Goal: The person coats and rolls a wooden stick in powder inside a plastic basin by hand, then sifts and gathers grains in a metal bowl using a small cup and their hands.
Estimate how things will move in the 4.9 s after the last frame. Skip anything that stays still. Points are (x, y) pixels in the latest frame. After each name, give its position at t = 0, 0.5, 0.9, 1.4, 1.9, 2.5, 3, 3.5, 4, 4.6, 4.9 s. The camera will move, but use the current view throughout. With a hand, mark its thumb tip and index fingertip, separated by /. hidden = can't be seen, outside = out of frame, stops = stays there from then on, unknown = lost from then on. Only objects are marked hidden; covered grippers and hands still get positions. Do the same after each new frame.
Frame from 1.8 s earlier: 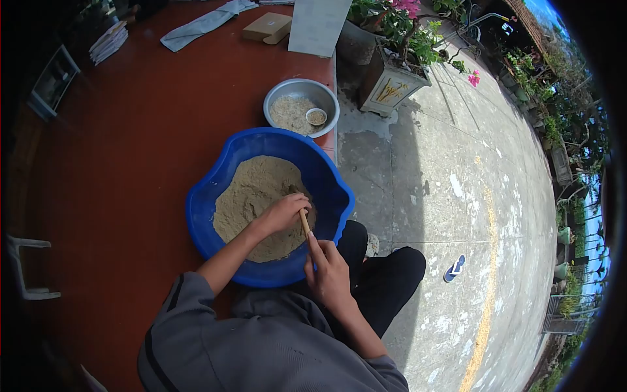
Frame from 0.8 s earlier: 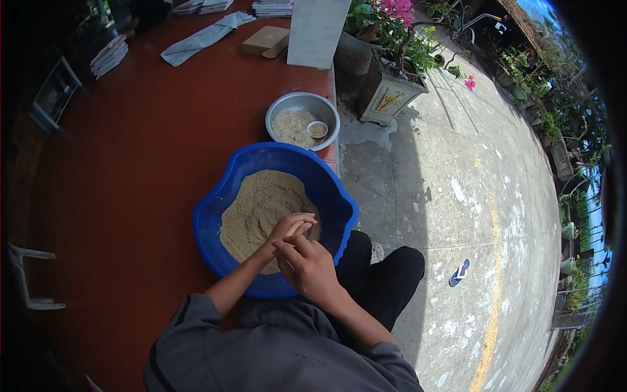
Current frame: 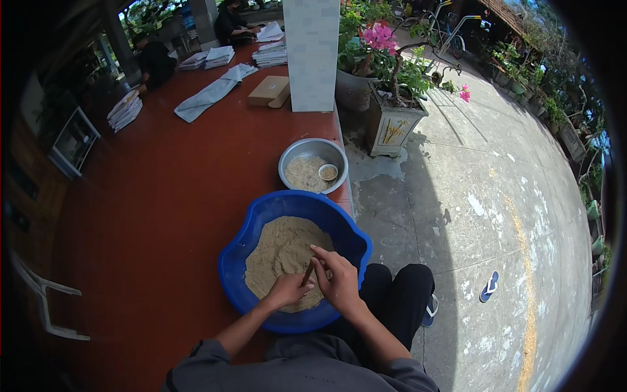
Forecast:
wooden stick: (308, 272) (308, 272) (300, 283) (299, 274) (305, 294) (298, 276) (315, 267) (310, 279) (308, 287) (323, 300) (324, 277)
left hand: (310, 285)/(309, 281) (318, 265)/(323, 254) (304, 284)/(310, 271) (310, 265)/(312, 261) (325, 287)/(328, 284) (300, 280)/(300, 274) (328, 261)/(331, 258) (315, 275)/(320, 270) (309, 292)/(314, 280) (327, 299)/(336, 295) (326, 276)/(336, 268)
right hand: (315, 263)/(312, 248) (290, 302)/(287, 292) (296, 292)/(294, 274) (287, 309)/(281, 299) (293, 305)/(288, 288) (299, 291)/(296, 283) (298, 287)/(306, 285) (288, 297)/(293, 305) (307, 283)/(308, 297) (287, 322)/(296, 324) (300, 293)/(305, 297)

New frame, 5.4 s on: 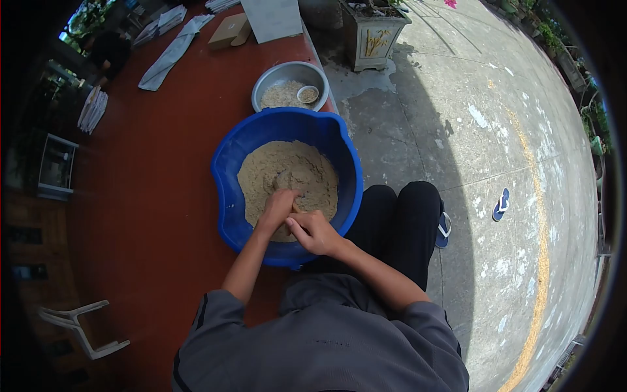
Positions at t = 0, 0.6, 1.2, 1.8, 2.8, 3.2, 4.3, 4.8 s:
wooden stick: (295, 207) (323, 220) (301, 229) (311, 242) (293, 223) (291, 211) (299, 206) (299, 228)
left hand: (294, 204)/(299, 196) (324, 226)/(323, 225) (293, 228)/(292, 227) (325, 229)/(331, 224) (293, 223)/(294, 207) (284, 200)/(290, 192) (310, 182)/(312, 181) (299, 218)/(295, 224)
right hand: (289, 220)/(293, 231) (321, 197)/(318, 223) (299, 214)/(296, 230) (274, 282)/(288, 281) (291, 237)/(289, 233) (297, 229)/(298, 216) (298, 230)/(292, 214) (305, 240)/(303, 230)

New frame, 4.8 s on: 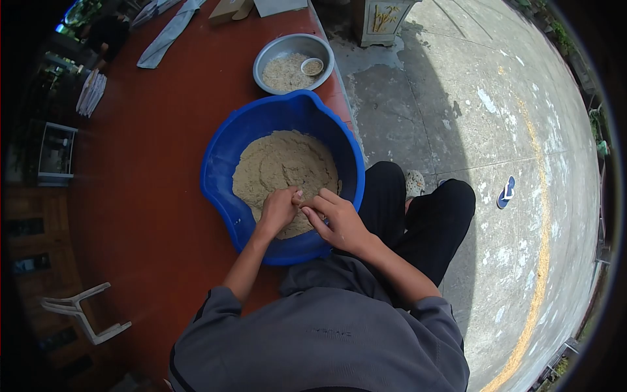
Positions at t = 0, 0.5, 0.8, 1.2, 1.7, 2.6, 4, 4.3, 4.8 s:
blue plastic basin: (282, 177) (282, 177) (282, 177) (282, 177) (282, 177) (282, 177) (282, 177) (281, 177) (224, 163)
wooden stick: (300, 202) (302, 182) (289, 199) (313, 201) (303, 201) (320, 207) (306, 196) (309, 174) (156, 174)
left hand: (300, 192)/(296, 198) (308, 164)/(310, 162) (288, 181)/(287, 183) (321, 199)/(324, 193) (330, 186)/(338, 185) (305, 196)/(314, 185) (223, 179)/(206, 161) (206, 183)/(196, 164) (173, 219)/(161, 213)
right hand: (306, 214)/(304, 204) (306, 220)/(300, 202) (301, 223)/(290, 206) (309, 209)/(305, 184) (295, 228)/(279, 199) (301, 209)/(301, 192) (299, 186)/(300, 185) (331, 138)/(333, 135) (339, 139)/(340, 126)

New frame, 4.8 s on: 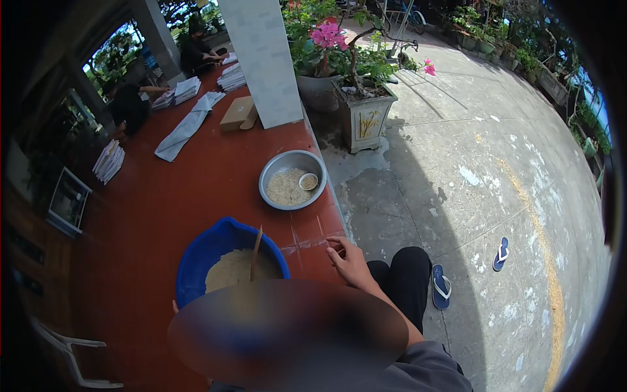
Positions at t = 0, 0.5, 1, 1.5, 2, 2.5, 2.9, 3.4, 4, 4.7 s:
blue plastic basin: (232, 265) (192, 274) (184, 259) stops
metal bowl of grains: (292, 180) (292, 180) (292, 180) (288, 184) (312, 257) (312, 298) (312, 287) (297, 293) (333, 314) (315, 289)
left hand: (184, 305)/(173, 298) (201, 316)/(200, 324) (244, 288)/(230, 290) (245, 287)/(229, 290) (247, 287)/(232, 287) (287, 319)/(287, 310) (274, 302)/(269, 291) (283, 303)/(277, 291) (247, 333)/(257, 329) (241, 360)/(241, 363)
right hand: (329, 249)/(329, 238) (334, 273)/(334, 265) (306, 261)/(306, 253) (304, 220)/(301, 213) (326, 305)/(316, 297) (334, 337)/(334, 329) (324, 383)/(315, 376) outside (406, 342)/(414, 333) (342, 303)/(347, 296)

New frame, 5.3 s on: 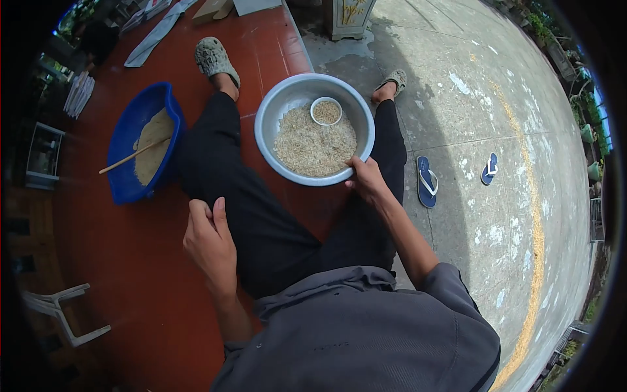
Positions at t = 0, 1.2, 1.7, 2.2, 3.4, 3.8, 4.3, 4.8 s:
metal bowl of grains: (315, 129) (291, 127) (295, 128) (297, 134) stops
small white cup: (326, 112) (326, 112) (283, 98) (279, 114) (307, 107) (304, 104) (312, 93) (312, 97)
left hand: (216, 197)/(209, 218) (249, 183)/(248, 201) (282, 83)/(280, 89) (276, 100)/(280, 99) (290, 88)/(295, 96) (290, 91)/(296, 97) (290, 92)/(294, 92) (289, 109)/(295, 112)
right hand: (348, 159)/(346, 160) (321, 134)/(323, 134) (324, 111)/(332, 93) (313, 117)/(304, 106) (300, 92)/(302, 93) (294, 102)/(290, 86) (295, 95)/(296, 79) (297, 100)/(298, 82)

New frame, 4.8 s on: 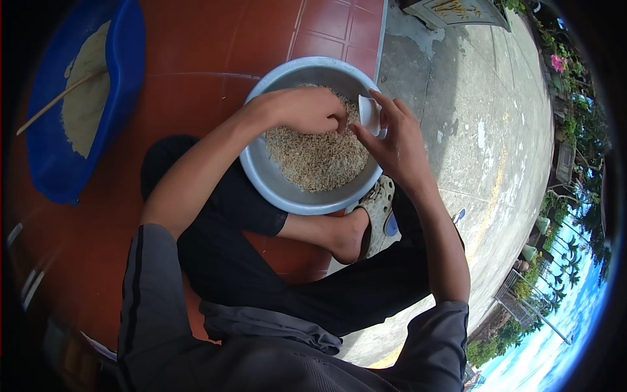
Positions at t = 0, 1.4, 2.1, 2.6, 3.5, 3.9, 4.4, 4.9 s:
small white cup: (368, 116) (345, 137) (352, 133) (346, 133) (346, 131) (348, 127) (328, 133) (318, 148)
left hand: (329, 120)/(333, 123) (299, 111)/(296, 115) stops
right hand: (356, 129)/(373, 95) (333, 135)/(342, 123) (336, 139)/(350, 120) (329, 136)/(343, 118) (327, 132)/(343, 114) (333, 135)/(341, 112) (327, 142)/(326, 122) (319, 147)/(316, 135)

